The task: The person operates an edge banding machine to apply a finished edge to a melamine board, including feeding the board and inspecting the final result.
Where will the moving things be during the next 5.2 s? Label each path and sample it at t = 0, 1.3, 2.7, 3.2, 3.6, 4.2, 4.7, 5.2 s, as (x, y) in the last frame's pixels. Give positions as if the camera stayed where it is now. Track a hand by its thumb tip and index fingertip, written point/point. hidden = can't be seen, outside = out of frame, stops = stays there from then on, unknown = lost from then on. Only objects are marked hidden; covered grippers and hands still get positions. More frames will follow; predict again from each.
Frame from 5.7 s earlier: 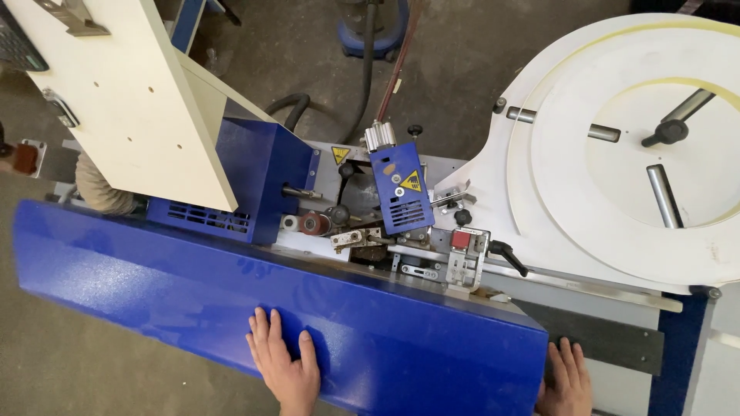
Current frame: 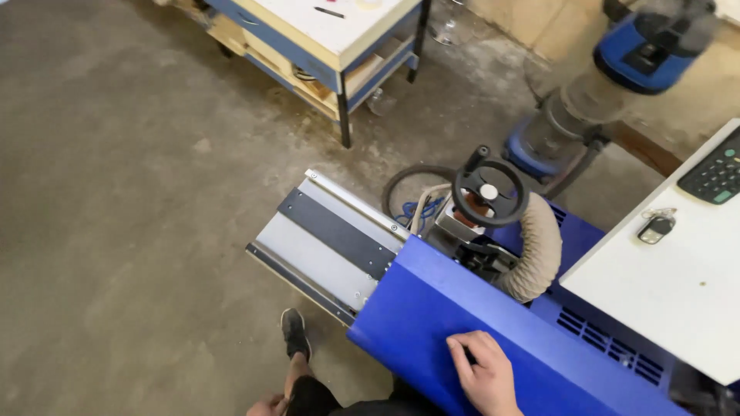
small white melamine board: hidden hidden (263, 211) (159, 224) (97, 209) (112, 211) (100, 192) (75, 105)
left hand: (289, 396)/(285, 398) (292, 284)/(284, 293) (207, 214)/(216, 211) (76, 163)/(95, 150) (84, 174)/(100, 177) (67, 130)/(75, 136) (77, 155)/(85, 140) outside
right hand: (451, 342)/(448, 344) (416, 292)/(407, 309) (309, 264)/(326, 252) (174, 228)/(203, 228) (139, 226)/(178, 224) (174, 228)/(217, 226) (100, 236)/(138, 218) (152, 182)/(136, 191)

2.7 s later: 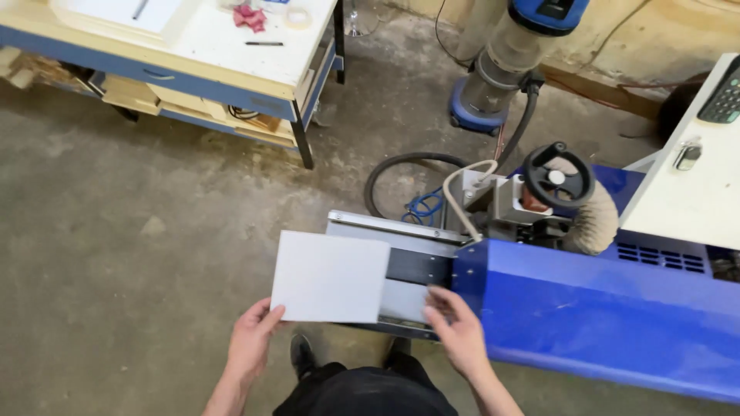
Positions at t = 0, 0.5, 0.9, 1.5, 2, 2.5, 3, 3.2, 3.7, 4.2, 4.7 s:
small white melamine board: (331, 277) (282, 348) (244, 371) (272, 364) (272, 354) (228, 280) (222, 288) (234, 289) (242, 294) (247, 293) (274, 320)
left hand: (281, 308)/(284, 300) (212, 336)/(218, 311) (240, 344)/(252, 338) (188, 305)/(197, 307) (210, 327)/(216, 306) (128, 358)/(163, 342) (146, 347)/(149, 345) (170, 345)/(167, 347) (178, 353)/(197, 339) (166, 328)/(162, 334) (154, 349)/(188, 354)
right hand: (427, 310)/(430, 291) (311, 344)/(327, 329) (291, 363)/(312, 338) (343, 348)/(360, 321) (315, 402)/(321, 360) (335, 318)/(339, 337) (340, 341)/(331, 357) (314, 347)/(306, 359) (223, 379)/(205, 366) (367, 321)/(390, 314) (354, 324)/(332, 325)

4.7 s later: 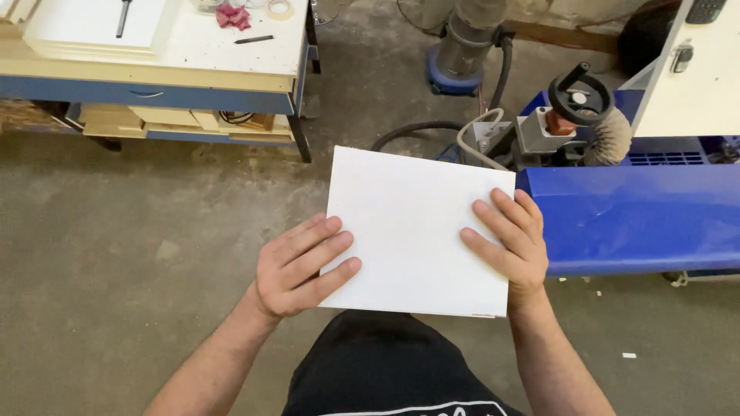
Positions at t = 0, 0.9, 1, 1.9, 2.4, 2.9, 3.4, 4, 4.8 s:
small white melamine board: (417, 235) (397, 281) (398, 281) (385, 275) (416, 210) (423, 220) (416, 235) (387, 247) (545, 396)
left hand: (339, 268)/(367, 267) (349, 254)/(345, 226) (347, 252)/(346, 225) (350, 247)/(350, 235) (379, 261)/(383, 256) (318, 210)/(322, 212) (310, 217)/(301, 212) (317, 224)/(308, 214) (513, 315)/(518, 286)
right hand: (473, 232)/(456, 236) (452, 264)/(450, 247) (452, 266)/(449, 249) (423, 271)/(425, 256) (431, 263)/(431, 247) (444, 268)/(438, 268) (444, 287)/(438, 278) (427, 279)/(438, 259) (607, 412)/(635, 400)

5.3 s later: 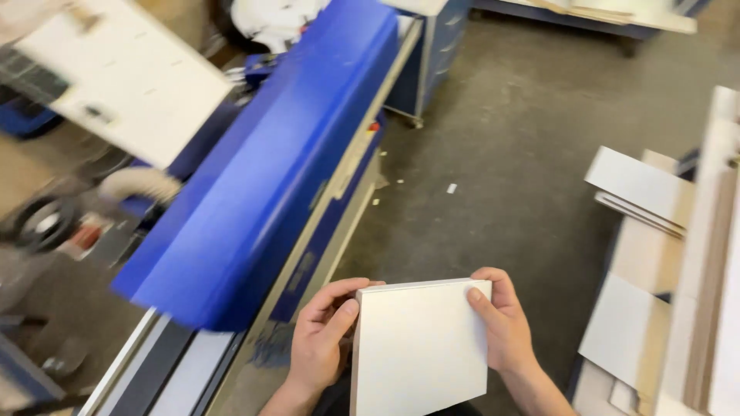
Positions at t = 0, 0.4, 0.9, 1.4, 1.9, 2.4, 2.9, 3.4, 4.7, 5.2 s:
small white melamine board: (421, 346) (522, 225) (503, 90) outside outside outside outside outside (528, 34) (478, 196)
left hand: (355, 302)/(367, 285) (489, 175)/(496, 167) (498, 27)/(486, 45) outside outside outside outside outside (582, 48)/(580, 52) (512, 226)/(513, 227)
right hand: (473, 290)/(477, 284) (498, 217)/(470, 223) (545, 98)/(535, 105) outside outside outside outside outside (501, 10)/(476, 33) (437, 187)/(411, 211)

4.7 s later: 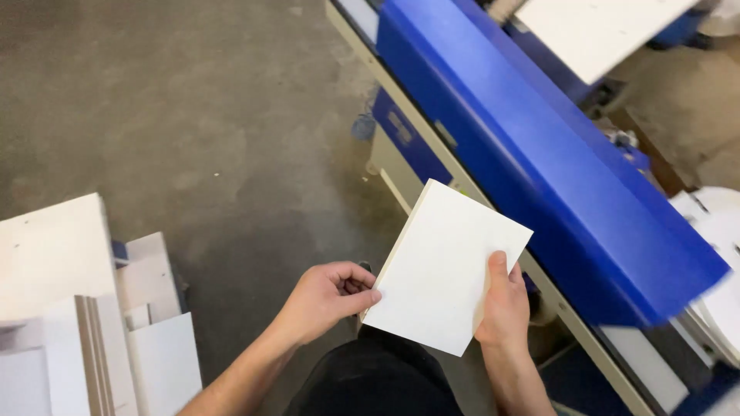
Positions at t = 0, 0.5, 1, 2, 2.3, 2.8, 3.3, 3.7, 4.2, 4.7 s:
small white melamine board: (446, 266) (305, 72) outside outside outside outside outside outside outside outside
left hand: (378, 295)/(377, 293) (256, 38)/(256, 43) outside outside outside outside outside outside outside outside
right hand: (500, 254)/(497, 247) (334, 52)/(340, 63) outside outside outside outside outside outside outside outside

